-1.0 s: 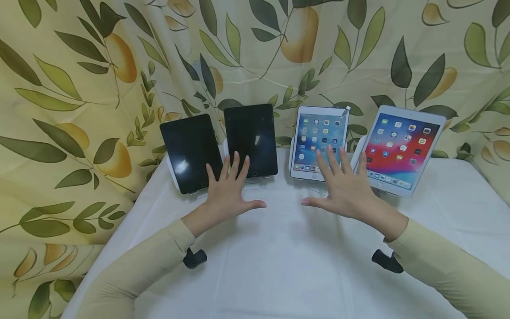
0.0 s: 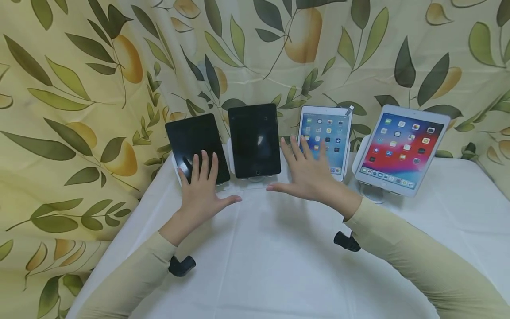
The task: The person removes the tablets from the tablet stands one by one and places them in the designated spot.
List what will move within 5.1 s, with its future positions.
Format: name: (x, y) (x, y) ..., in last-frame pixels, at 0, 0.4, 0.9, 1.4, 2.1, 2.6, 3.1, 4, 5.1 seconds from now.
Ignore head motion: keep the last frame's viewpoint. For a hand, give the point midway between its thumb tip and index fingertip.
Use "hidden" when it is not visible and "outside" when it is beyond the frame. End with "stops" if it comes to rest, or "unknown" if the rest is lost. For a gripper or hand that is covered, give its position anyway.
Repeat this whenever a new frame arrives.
black tablet: (198, 152) (198, 152) (198, 152) (198, 152) (196, 152) (197, 154) (199, 154) (216, 163) (223, 197)
left hand: (238, 176) (222, 166) (201, 159) (196, 155) (193, 162) (188, 164) (188, 163) (202, 168) (207, 196)
right hand: (283, 164) (263, 160) (247, 154) (235, 153) (224, 154) (229, 150) (232, 149) (250, 159) (258, 193)

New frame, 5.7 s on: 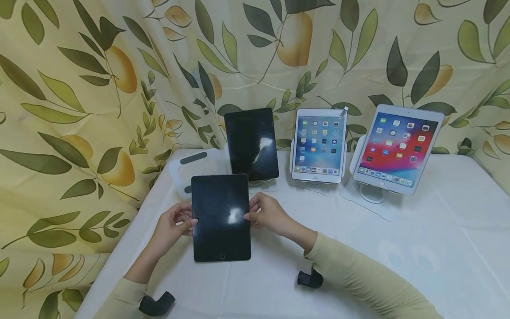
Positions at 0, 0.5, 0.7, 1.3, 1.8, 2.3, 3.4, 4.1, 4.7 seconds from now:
black tablet: (221, 218) (220, 228) (220, 231) (222, 238) stops
left hand: (205, 215) (206, 224) (206, 226) (208, 232) (211, 233) (212, 226) (229, 179) (239, 157) (242, 145)
right hand: (256, 212) (255, 221) (255, 225) (256, 232) (257, 235) (260, 226) (274, 176) (281, 149) (278, 143)

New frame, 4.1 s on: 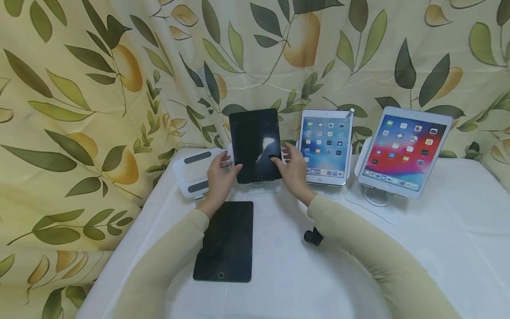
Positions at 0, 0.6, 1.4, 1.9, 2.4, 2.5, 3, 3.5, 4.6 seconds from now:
black tablet: (256, 146) (256, 146) (256, 146) (258, 147) (261, 147) (262, 148) (271, 153) (280, 171) (299, 207)
left hand: (243, 157) (246, 146) (247, 147) (247, 148) (248, 149) (248, 150) (253, 157) (262, 172) (281, 199)
right hand: (286, 150) (282, 143) (284, 143) (287, 145) (293, 147) (295, 148) (306, 156) (317, 175) (334, 209)

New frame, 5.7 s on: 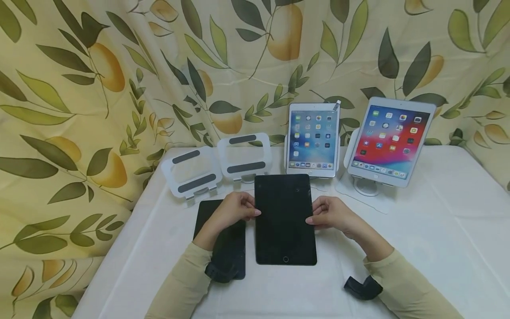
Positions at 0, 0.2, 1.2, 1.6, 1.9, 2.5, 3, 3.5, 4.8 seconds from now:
black tablet: (284, 219) (284, 222) (281, 231) stops
left hand: (267, 210) (266, 214) (263, 225) (263, 225) (263, 224) (264, 214) (272, 206) (279, 187) (298, 141)
right hand: (316, 216) (315, 218) (311, 226) (311, 227) (312, 228) (313, 223) (320, 208) (327, 184) (341, 137)

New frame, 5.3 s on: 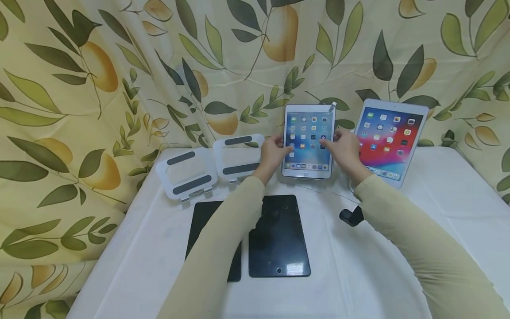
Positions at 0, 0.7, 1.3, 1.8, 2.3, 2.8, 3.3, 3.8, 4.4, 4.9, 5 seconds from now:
white tablet with blue screen: (308, 141) (308, 141) (311, 141) (314, 140) (322, 140) (332, 149) (344, 162) (348, 180) (349, 201) (346, 214) (346, 215)
left hand: (297, 141) (295, 140) (294, 139) (296, 138) (302, 138) (310, 147) (320, 159) (324, 177) (326, 197) (324, 209) (324, 210)
right hand: (335, 135) (341, 134) (343, 134) (348, 134) (357, 134) (368, 142) (380, 155) (387, 173) (387, 193) (382, 204) (382, 205)

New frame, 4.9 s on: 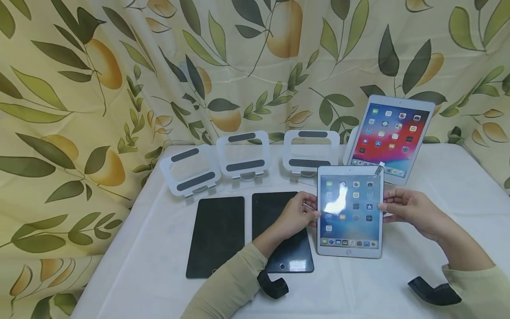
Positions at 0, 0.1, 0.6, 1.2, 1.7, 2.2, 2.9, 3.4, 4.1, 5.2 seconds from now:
white tablet with blue screen: (350, 212) (350, 213) (348, 217) (346, 223) (344, 227) stops
left hand: (328, 206) (328, 208) (326, 212) (325, 217) (324, 221) (323, 223) (324, 214) (333, 191) (353, 153) (366, 144)
right hand: (387, 202) (386, 203) (381, 205) (377, 211) (372, 213) (371, 216) (378, 209) (397, 193) (429, 155) (428, 141)

